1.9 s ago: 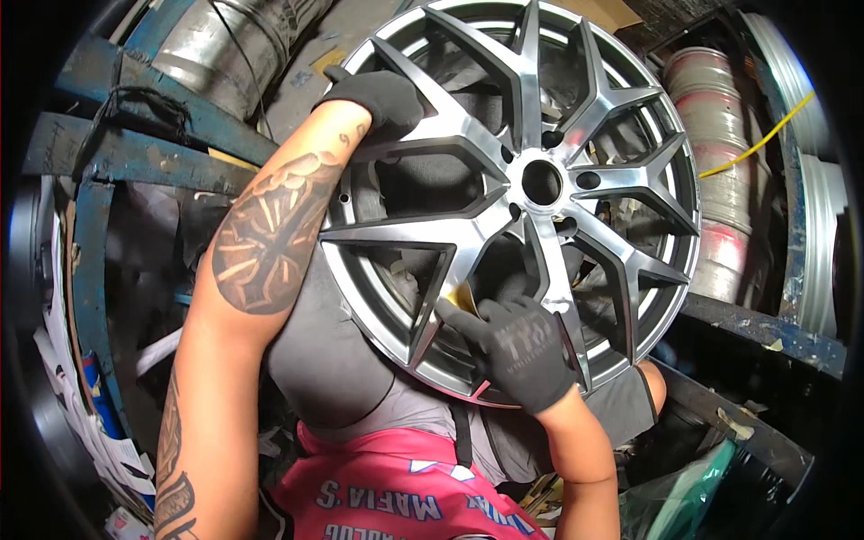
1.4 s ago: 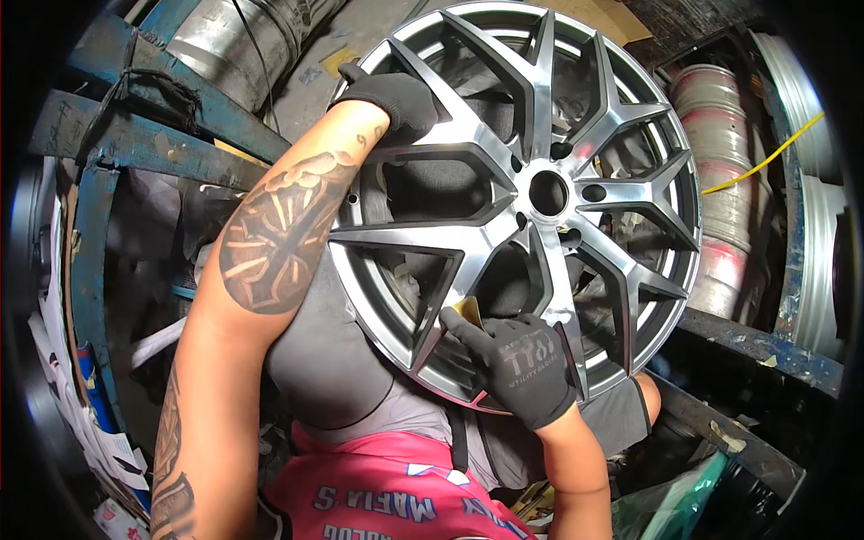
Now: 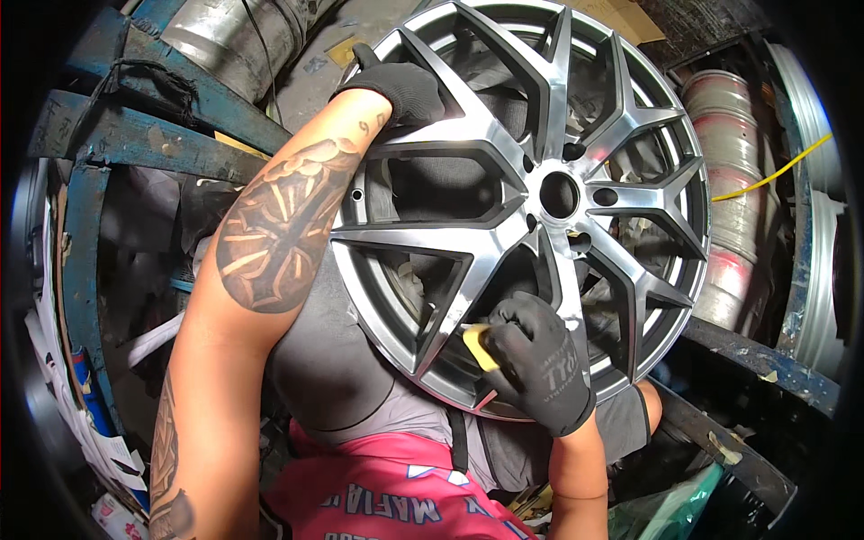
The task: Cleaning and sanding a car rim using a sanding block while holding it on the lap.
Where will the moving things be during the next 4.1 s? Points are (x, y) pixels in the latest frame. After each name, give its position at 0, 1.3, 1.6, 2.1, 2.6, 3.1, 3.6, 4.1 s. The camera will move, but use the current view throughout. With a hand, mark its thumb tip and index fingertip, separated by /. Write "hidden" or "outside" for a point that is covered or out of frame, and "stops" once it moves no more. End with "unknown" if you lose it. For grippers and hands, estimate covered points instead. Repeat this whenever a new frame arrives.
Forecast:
yellow sanding pad: (479, 347) (447, 332) (444, 327) (458, 324) (462, 323) (480, 311) (487, 318) (492, 296)
left hand: (436, 110)/(414, 109) (437, 112)/(418, 113) (425, 113)/(410, 110) (429, 110)/(409, 109) (437, 113)/(413, 113) (424, 108)/(401, 101) (461, 114)/(425, 105) (447, 105)/(414, 108)
right hand: (491, 360)/(494, 332) (480, 356)/(465, 314) (479, 354)/(465, 315) (488, 353)/(465, 306) (495, 353)/(469, 313) (504, 336)/(478, 286) (508, 347)/(491, 303) (496, 324)/(505, 301)

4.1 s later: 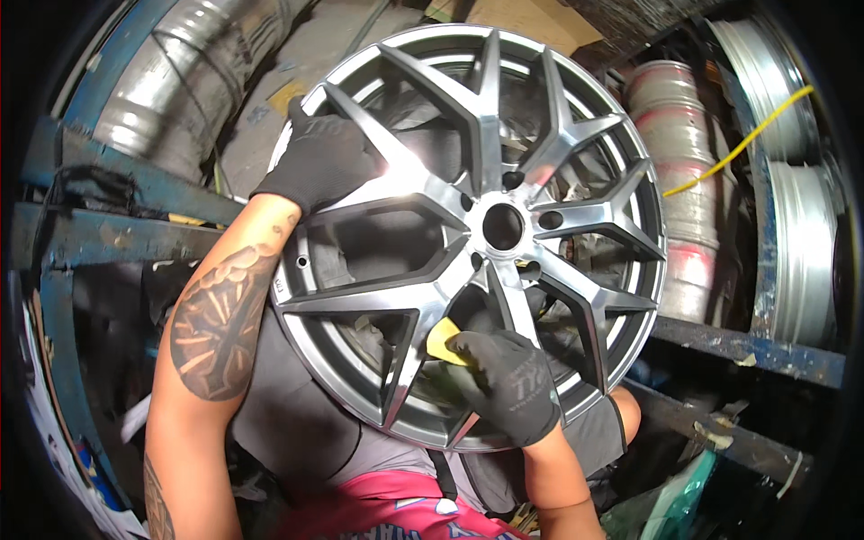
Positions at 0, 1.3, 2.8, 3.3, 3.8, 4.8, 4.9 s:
yellow sanding pad: (444, 342) (429, 339) (442, 335) (459, 324) (473, 331) (434, 346) (437, 348)
left hand: (378, 155)/(348, 160) (367, 165)/(344, 158) (378, 168)/(346, 162) (348, 156)/(327, 149) (354, 154)/(328, 152) (372, 144)/(344, 147) (374, 150)/(347, 151)
right hand: (453, 367)/(457, 345) (455, 369)/(437, 332) (451, 367)/(440, 333) (475, 366)/(473, 319) (475, 349)/(481, 347) (454, 364)/(432, 320) (464, 371)/(436, 326)

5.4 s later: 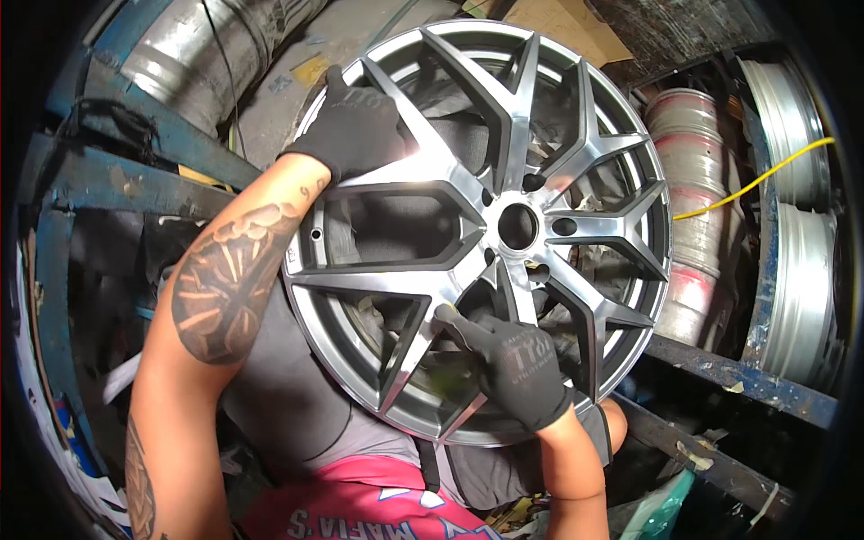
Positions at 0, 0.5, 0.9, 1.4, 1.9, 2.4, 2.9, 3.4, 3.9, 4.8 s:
yellow sanding pad: (447, 321) (435, 303) (438, 299) (450, 340) (448, 361) (444, 371) (447, 374) (446, 368) (421, 368) (411, 353)
left hand: (408, 138)/(377, 129) (384, 133)/(364, 127) (389, 137)/(362, 127) (387, 139)/(366, 129) (409, 142)/(374, 130) (403, 146)/(374, 127) (413, 145)/(375, 130) (406, 146)/(376, 134) (393, 138)/(370, 125) (412, 136)/(376, 119)
right hand: (475, 355)/(453, 312) (462, 349)/(441, 302) (448, 340)/(438, 300) (482, 353)/(455, 307) (476, 371)/(447, 328) (473, 382)/(451, 339) (462, 387)/(436, 341) (464, 383)/(450, 340) (452, 386)/(430, 344) (447, 371)/(426, 325)

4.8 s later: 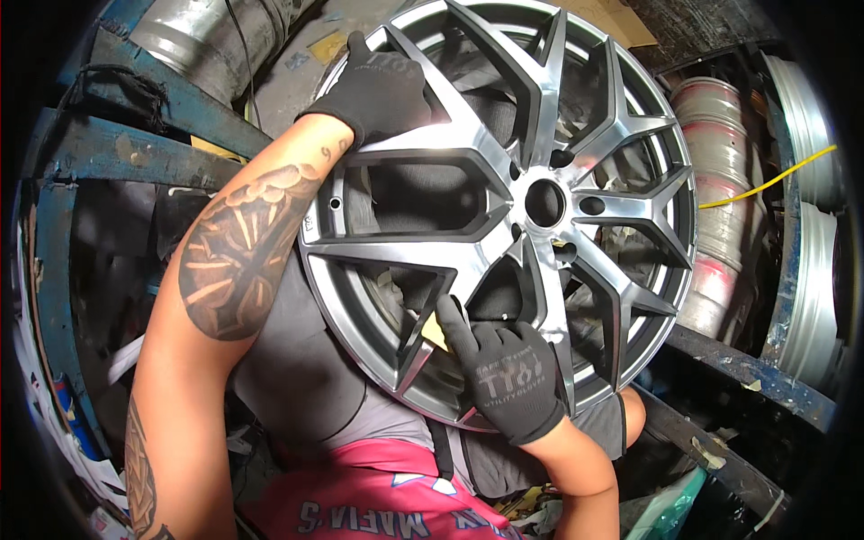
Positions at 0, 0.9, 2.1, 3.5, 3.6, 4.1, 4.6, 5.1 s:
yellow sanding pad: (435, 329) (491, 338) (469, 315) (450, 327) (443, 347) (434, 325) (448, 339) (436, 321)
left hand: (440, 110)/(402, 93) (424, 114)/(400, 102) (444, 114)/(402, 102) (428, 110)/(400, 95) (429, 110)/(402, 94) (431, 108)/(401, 93) (442, 113)/(408, 88) (416, 102)/(394, 91)
right hand: (472, 350)/(452, 301) (492, 361)/(506, 332) (504, 337)/(482, 309) (486, 364)/(464, 316) (490, 381)/(456, 334) (475, 357)/(447, 315) (479, 362)/(452, 321) (464, 349)/(443, 323)

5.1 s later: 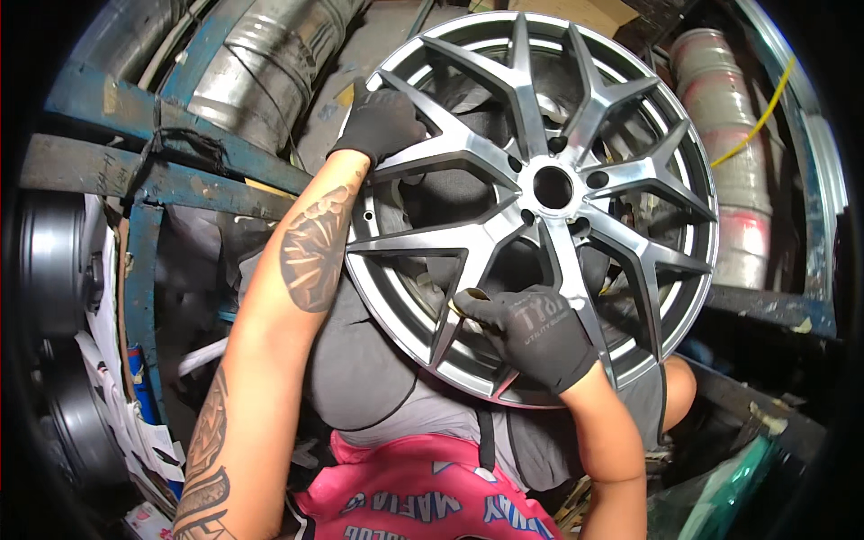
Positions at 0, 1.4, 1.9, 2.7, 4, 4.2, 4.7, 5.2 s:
yellow sanding pad: (460, 304) (448, 252) (461, 245) (460, 249) (453, 247) (444, 240) (451, 227) (458, 250)
left hand: (420, 127)/(402, 122) (427, 125)/(413, 114) (429, 122)/(422, 110) (424, 123)/(412, 110) stops
right hand: (490, 327)/(467, 304) (459, 285)/(449, 251) (464, 292)/(454, 242) (468, 290)/(450, 243) (450, 284)/(444, 244) (448, 280)/(437, 239) (455, 270)/(444, 216) (457, 296)/(448, 246)

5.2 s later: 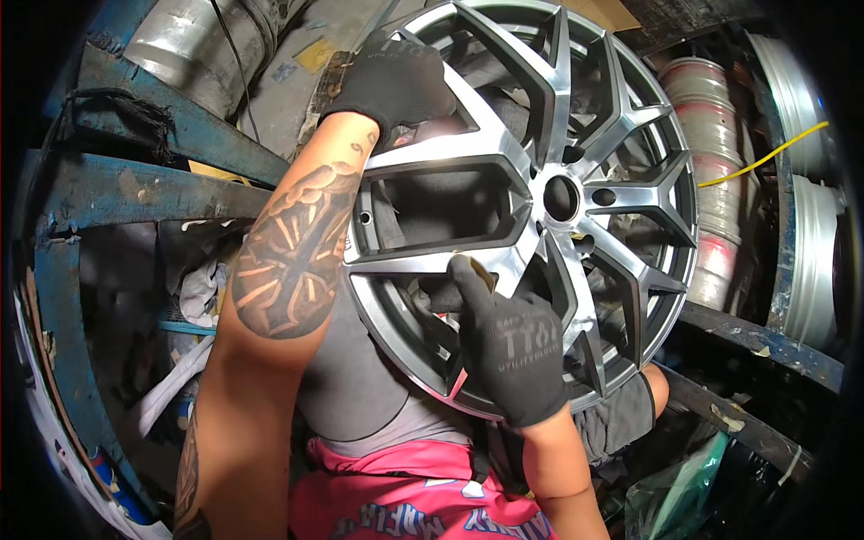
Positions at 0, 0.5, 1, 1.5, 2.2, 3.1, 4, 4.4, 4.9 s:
yellow sanding pad: (477, 270) (494, 315) (455, 264) (455, 255) (457, 285) (457, 245) (460, 257) (472, 250) (462, 254)
right hand: (473, 322)/(465, 265) (499, 341)/(481, 291) (467, 308)/(457, 271) (479, 306)/(460, 266) (473, 329)/(459, 281) (461, 302)/(445, 259) (448, 309)/(443, 264) (460, 308)/(449, 255) (463, 317)/(460, 266)

